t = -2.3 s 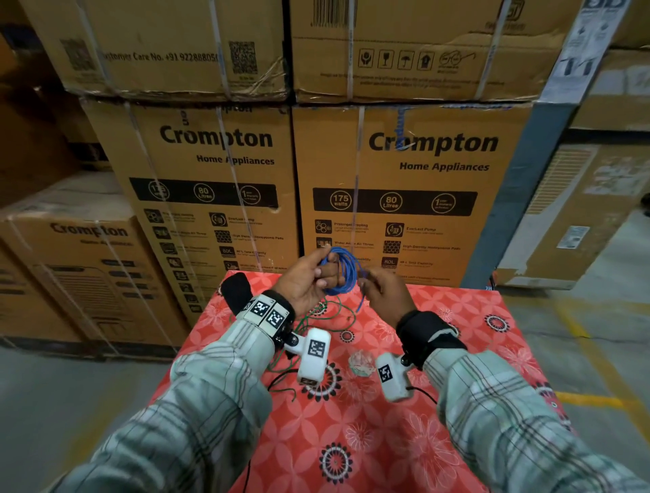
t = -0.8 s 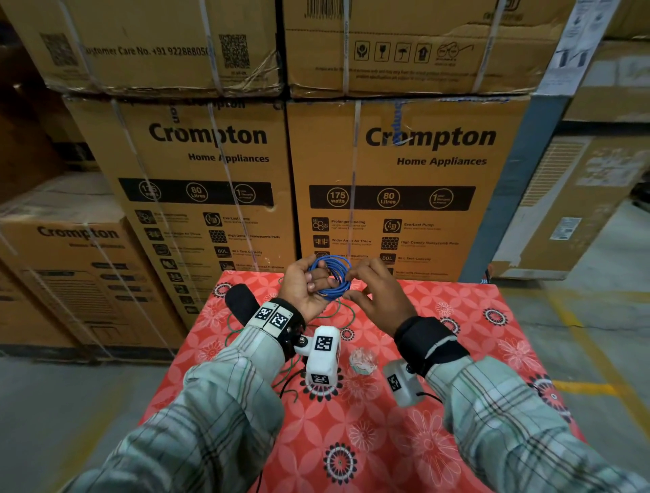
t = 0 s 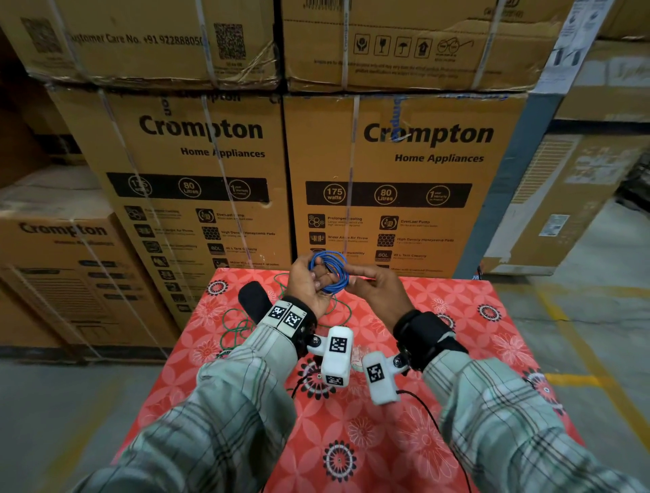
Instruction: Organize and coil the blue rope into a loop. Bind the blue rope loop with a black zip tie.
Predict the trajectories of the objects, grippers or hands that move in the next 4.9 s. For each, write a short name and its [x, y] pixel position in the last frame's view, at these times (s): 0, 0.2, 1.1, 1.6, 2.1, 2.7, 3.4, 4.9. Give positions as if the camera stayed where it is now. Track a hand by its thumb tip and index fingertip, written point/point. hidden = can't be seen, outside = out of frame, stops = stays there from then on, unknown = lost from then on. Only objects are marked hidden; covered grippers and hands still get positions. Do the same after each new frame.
blue rope: [330, 272] [335, 276] [341, 276] [352, 286] [396, 316] [438, 364] [462, 382] [392, 307]
black zip tie: hidden hidden hidden hidden hidden [524, 389] [526, 404] [471, 329]
left hand: [312, 254]/[318, 263] [320, 258]/[323, 267] [324, 263]/[337, 270] [346, 263]/[352, 278] [386, 288]/[390, 305] [424, 338]/[429, 355] [450, 355]/[456, 372] [378, 287]/[387, 300]
right hand: [349, 281]/[342, 268] [353, 276]/[353, 277] [354, 273]/[346, 276] [364, 280]/[360, 287] [405, 313]/[401, 318] [507, 395]/[502, 392] [519, 413]/[511, 409] [435, 320]/[428, 321]

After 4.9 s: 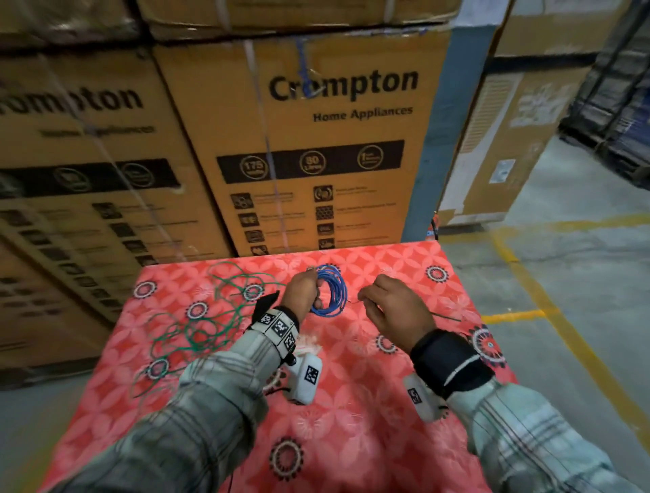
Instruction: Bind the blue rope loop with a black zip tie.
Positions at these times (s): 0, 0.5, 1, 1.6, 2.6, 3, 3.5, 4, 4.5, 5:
blue rope: [328, 291] [292, 290] [286, 298] [296, 301] [282, 300] [296, 308] stops
black zip tie: [404, 309] [330, 295] [276, 271] [284, 271] [296, 289] [303, 274] [303, 265] [297, 269] [300, 269] [303, 269]
left hand: [312, 270]/[321, 284] [274, 266]/[283, 285] [275, 267]/[283, 285] [284, 268]/[288, 275] [269, 270]/[274, 277] [282, 274]/[286, 285] [283, 275]/[285, 290] [284, 273]/[286, 290] [287, 272]/[287, 290] [290, 276]/[291, 288]
right hand: [369, 304]/[363, 304] [308, 293]/[314, 303] [294, 292]/[297, 300] [301, 287]/[302, 281] [303, 292]/[295, 300] [309, 283]/[292, 257] [305, 265]/[294, 252] [304, 276]/[300, 277] [308, 275]/[304, 276] [309, 273]/[305, 272]

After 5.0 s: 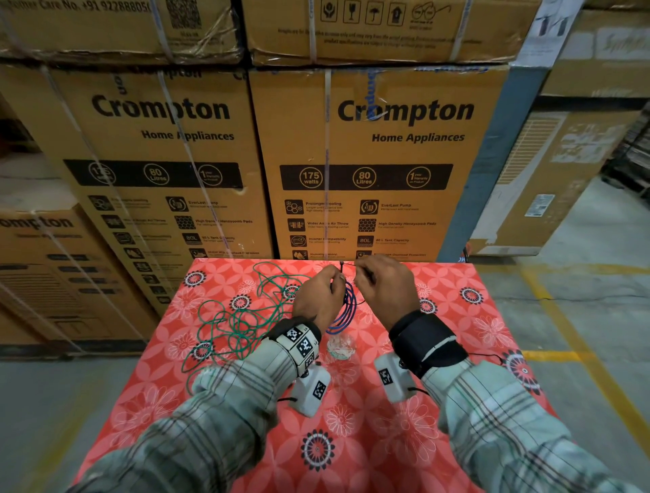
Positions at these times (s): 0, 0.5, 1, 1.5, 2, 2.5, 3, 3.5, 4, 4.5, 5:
blue rope: [344, 307] [342, 309] [342, 308] [346, 310] [347, 309] [339, 309] [339, 301] [338, 303] [333, 316] [330, 311] [330, 302]
black zip tie: [355, 267] [354, 269] [354, 268] [350, 269] [354, 275] [345, 270] [345, 269] [345, 270] [354, 248] [331, 262] [336, 218]
left hand: [341, 274]/[341, 285] [338, 276]/[337, 286] [338, 277]/[339, 286] [342, 280]/[341, 285] [347, 282]/[347, 286] [337, 275]/[344, 286] [337, 259]/[340, 276] [339, 267]/[339, 278] [330, 284]/[337, 290] [330, 279]/[332, 287] [322, 272]/[327, 280]
right hand: [361, 272]/[357, 271] [361, 273]/[357, 272] [359, 273]/[355, 273] [357, 272]/[354, 276] [348, 264]/[349, 269] [344, 246]/[343, 256] [344, 251]/[345, 255] [342, 254]/[340, 261] [380, 205]/[371, 215] [326, 269]/[331, 278] [326, 239]/[336, 249]

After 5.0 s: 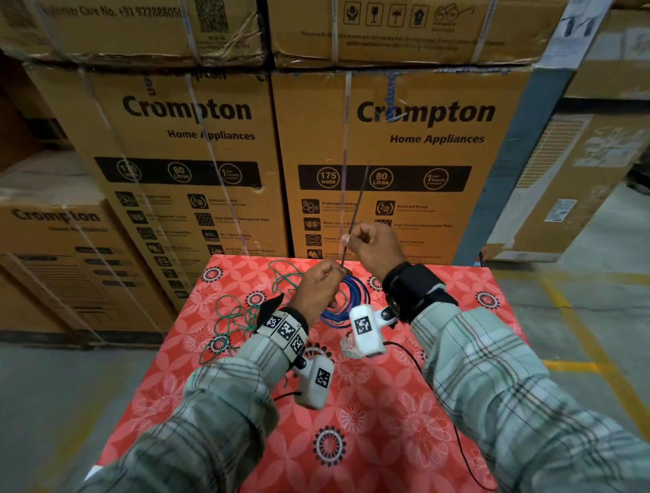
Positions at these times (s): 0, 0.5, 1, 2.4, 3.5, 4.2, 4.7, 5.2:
blue rope: [346, 300] [348, 292] [364, 304] [421, 299] [490, 286] [484, 298] stops
black zip tie: [354, 218] [347, 254] [370, 231] [434, 271] [548, 259] [472, 287] stops
left hand: [340, 271]/[344, 278] [338, 262]/[345, 267] [362, 272]/[365, 277] [418, 290]/[418, 294] [475, 299]/[474, 292] [472, 310]/[468, 302] [468, 311]/[467, 305] [362, 343]/[370, 340]
right hand: [344, 238]/[354, 248] [349, 253]/[347, 256] [367, 251]/[375, 258] [436, 290]/[432, 304] [502, 294]/[505, 292] [495, 312]/[486, 301] [544, 316]/[523, 307] [398, 339]/[390, 333]

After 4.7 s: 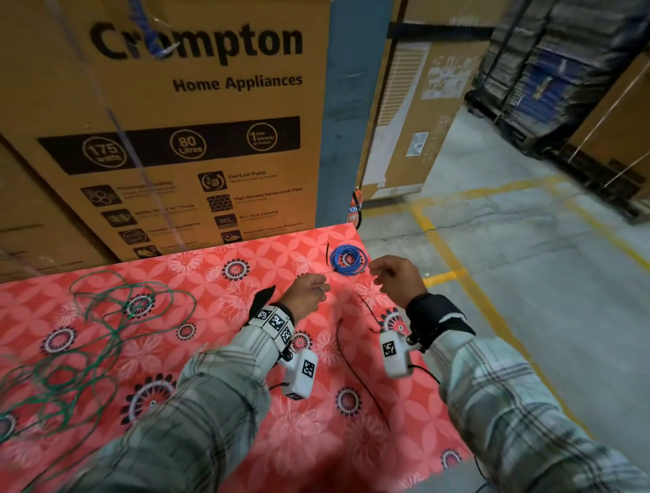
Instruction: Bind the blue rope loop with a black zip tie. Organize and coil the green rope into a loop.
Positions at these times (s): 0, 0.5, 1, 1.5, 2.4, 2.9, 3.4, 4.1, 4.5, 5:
green rope: [89, 351] [89, 351] [89, 351] [106, 358] [100, 343] [148, 324] [126, 298] [132, 318] [116, 320] [115, 324]
left hand: [321, 289]/[323, 279] [186, 381]/[195, 376] outside outside [4, 437]/outside outside outside outside outside outside
right hand: [390, 277]/[371, 273] [233, 361]/[222, 357] [96, 436]/[59, 440] [81, 469]/[68, 463] [28, 387]/[23, 401] [86, 341]/[53, 317] [132, 318]/[121, 339] [89, 329]/[103, 346] [105, 325]/[100, 333] [76, 324]/[82, 343]

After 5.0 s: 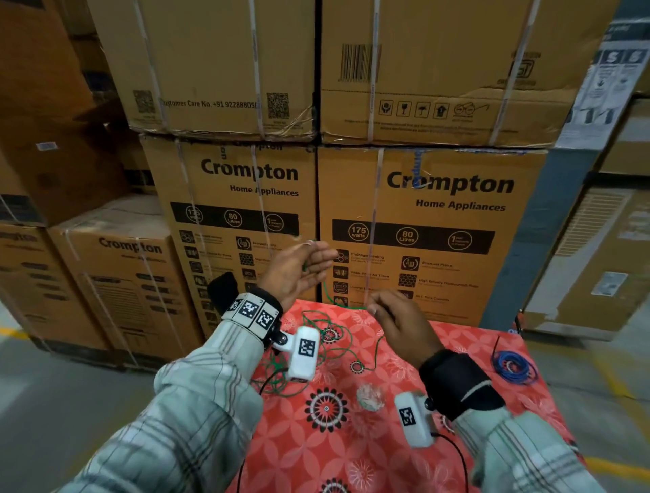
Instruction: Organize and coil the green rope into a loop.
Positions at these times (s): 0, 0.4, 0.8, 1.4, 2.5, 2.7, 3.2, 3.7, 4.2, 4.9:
green rope: [327, 335] [343, 332] [348, 335] [351, 337] [326, 332] [332, 336] [348, 350] [349, 349] [339, 331] [351, 349]
left hand: [313, 240]/[327, 244] [343, 271]/[365, 281] [355, 284]/[373, 305] [360, 299]/[368, 310] [312, 258]/[322, 263] [330, 281]/[337, 287] [351, 308]/[358, 321] [352, 309]/[355, 324] [314, 246]/[316, 250] [345, 284]/[356, 294]
right hand: [372, 306]/[373, 316] [375, 279]/[371, 285] [378, 274]/[382, 288] [385, 274]/[387, 289] [349, 320]/[350, 327] [351, 303]/[354, 309] [360, 295]/[367, 301] [362, 290]/[372, 300] [372, 320]/[373, 326] [364, 308]/[355, 307]

